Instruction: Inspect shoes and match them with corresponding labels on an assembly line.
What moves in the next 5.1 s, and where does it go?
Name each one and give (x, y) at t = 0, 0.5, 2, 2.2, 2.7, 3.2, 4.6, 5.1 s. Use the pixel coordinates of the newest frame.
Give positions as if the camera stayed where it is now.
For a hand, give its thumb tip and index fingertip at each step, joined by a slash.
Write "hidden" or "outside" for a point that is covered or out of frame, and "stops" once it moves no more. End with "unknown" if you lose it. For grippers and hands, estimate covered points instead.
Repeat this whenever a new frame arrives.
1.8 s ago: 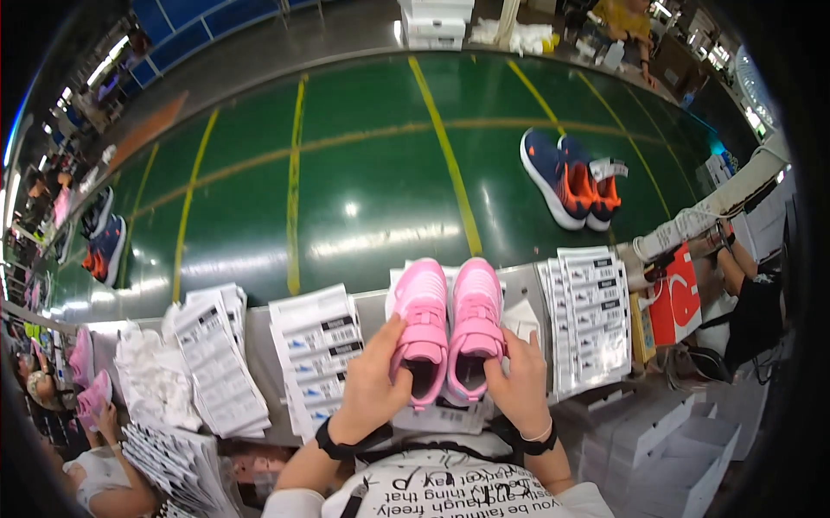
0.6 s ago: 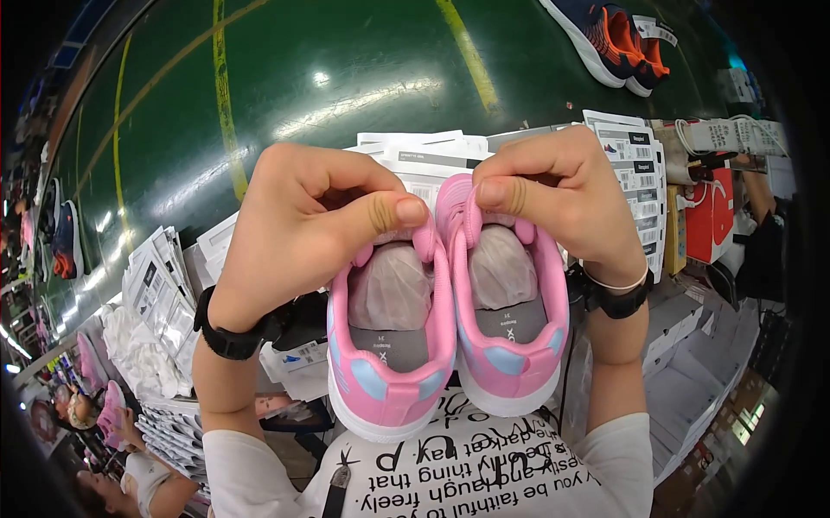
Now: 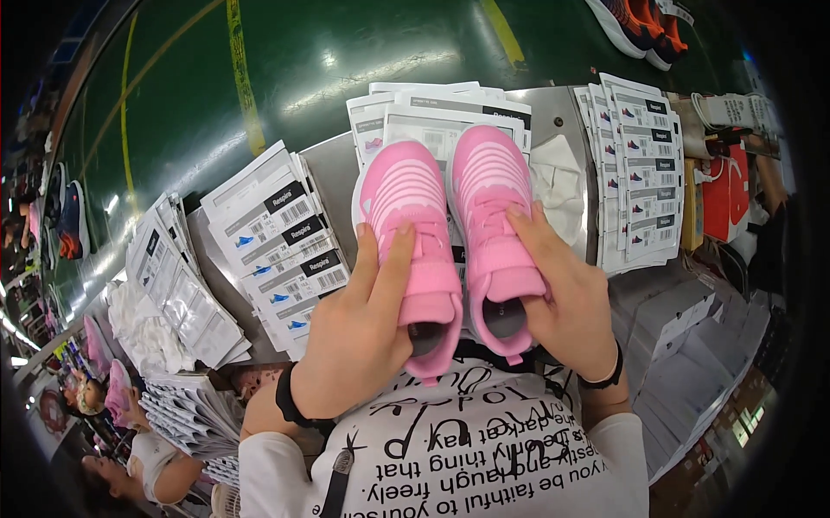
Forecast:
pink sneaker: (409, 253) (325, 223) hidden hidden (225, 247) stops
pink sneaker: (495, 236) (515, 215) hidden (290, 239) stops
bundle of pink-shoe label sheets: (447, 129) hidden (273, 201) (237, 216) (399, 403) (461, 332) (456, 256) (483, 275)
left hand: (387, 308)/(405, 227) (309, 269)/(270, 205) (266, 318)/(226, 276) (247, 317)/(210, 265) (329, 364)/(366, 335) (426, 350)/(426, 325) (402, 295)/(372, 263) (426, 353)/(427, 299)
right hand: (535, 281)/(514, 217) (543, 275)/(543, 206) (506, 211)/(517, 204) (510, 213)/(520, 209) (495, 399)/(478, 387) (487, 133)/(496, 112) (533, 229)/(543, 221) (510, 182)/(512, 171)

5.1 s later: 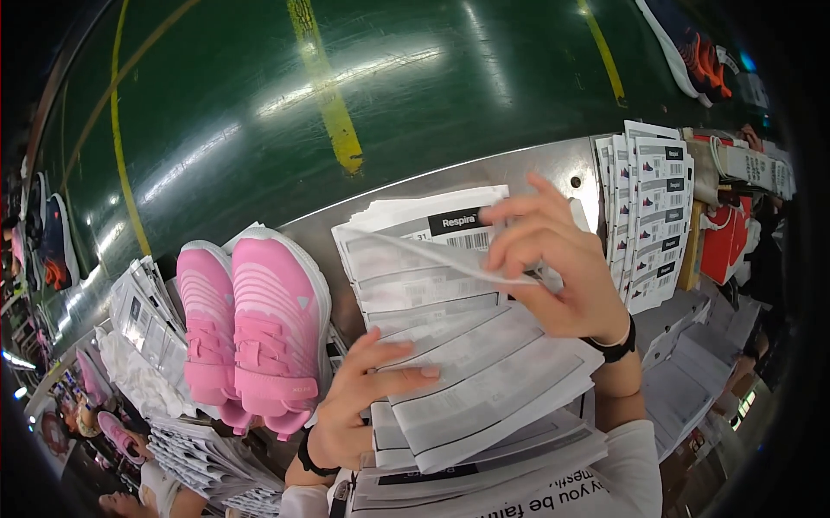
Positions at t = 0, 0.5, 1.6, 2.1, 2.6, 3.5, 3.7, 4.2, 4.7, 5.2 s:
bundle of pink-shoe label sheets: (486, 395) (499, 408) (487, 451) (499, 420) (456, 302) (398, 297) stops
single pink-shoe label sheet: hidden hidden hidden (604, 150) (566, 209) (484, 312) (463, 310) (444, 287) (430, 297) (499, 407)
left hand: (427, 439)/(427, 393) (422, 438)/(430, 398) (420, 460)/(397, 456) (422, 456)/(399, 439) (428, 334)/(388, 264) (454, 398)/(454, 352) (448, 397)/(449, 351) (445, 356)/(441, 323) (442, 357)/(437, 348) (457, 400)/(450, 380)
right hand: (520, 272)/(525, 265) (537, 308)/(541, 264) (503, 360)/(500, 348) (731, 172)/(736, 136) unknown

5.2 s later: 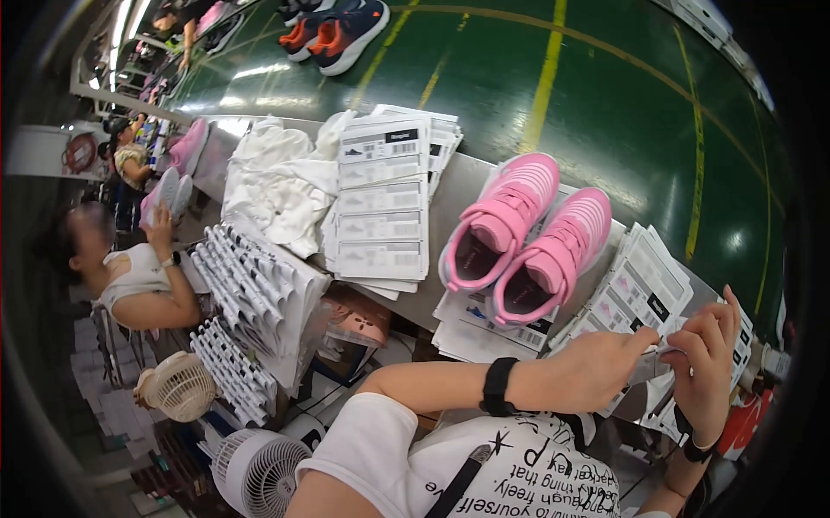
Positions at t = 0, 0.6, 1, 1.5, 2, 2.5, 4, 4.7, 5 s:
pink sneaker: (554, 255) (554, 255) (554, 255) (554, 255) (554, 255) (554, 255) (717, 377) (720, 477) hidden
single pink-shoe label sheet: (648, 376) (661, 343) (638, 376) (650, 363) (663, 311) (632, 321) stops
barcode label sticker: hidden (663, 341) (663, 340) (663, 338) (737, 322) (627, 258) (764, 359) hidden hidden
left hand: (622, 366)/(633, 343) (621, 354)/(631, 326) (622, 371)/(634, 352) (636, 358)/(644, 348) (631, 315)/(619, 317) (544, 351)/(545, 313) (731, 325)/(714, 352) (712, 468)/(733, 452) unknown
right hand: (665, 358)/(678, 336) (575, 417)/(583, 402) (677, 356)/(686, 345) (679, 340)/(687, 318) (758, 314)/(762, 309) (630, 299)/(616, 286) (722, 469)/(729, 457) (688, 409)/(693, 424) (689, 401)/(700, 409)

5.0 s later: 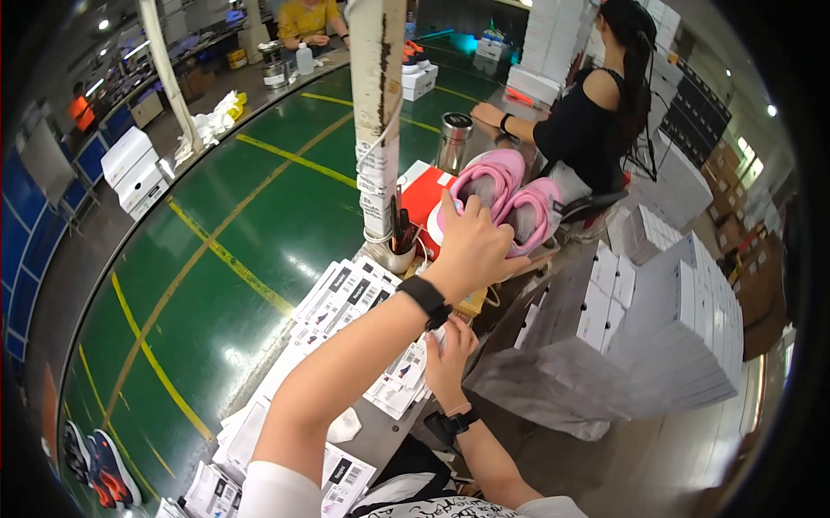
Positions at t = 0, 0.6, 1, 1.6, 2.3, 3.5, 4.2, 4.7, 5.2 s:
pink sneaker: (480, 188) (442, 203) (429, 207) stops
pink sneaker: (529, 216) (488, 221) (472, 231) stops
navy and orange sneaker: (98, 464) (98, 464) (98, 464) (98, 464) hidden (192, 476) (204, 466) (204, 480) (199, 479)
navy and orange sneaker: (114, 469) (114, 469) (114, 469) (112, 454) (119, 456) (219, 454) (262, 445) (283, 447) (310, 438)
left hand: (521, 263)/(495, 241) (499, 309)/(497, 273) (152, 444)/(119, 433) (133, 487)/(115, 483) (133, 495)/(128, 490) (203, 441)/(206, 440) (280, 509)/(250, 493) outside/(226, 483) (265, 504)/(240, 471)
right hand: (427, 339)/(441, 320) (453, 338)/(467, 323) (459, 320)/(466, 303) (376, 369)/(370, 357) (316, 479)/(294, 438) (219, 413)/(225, 409) (306, 470)/(287, 444) (320, 456)/(308, 420) (338, 439)/(331, 419)

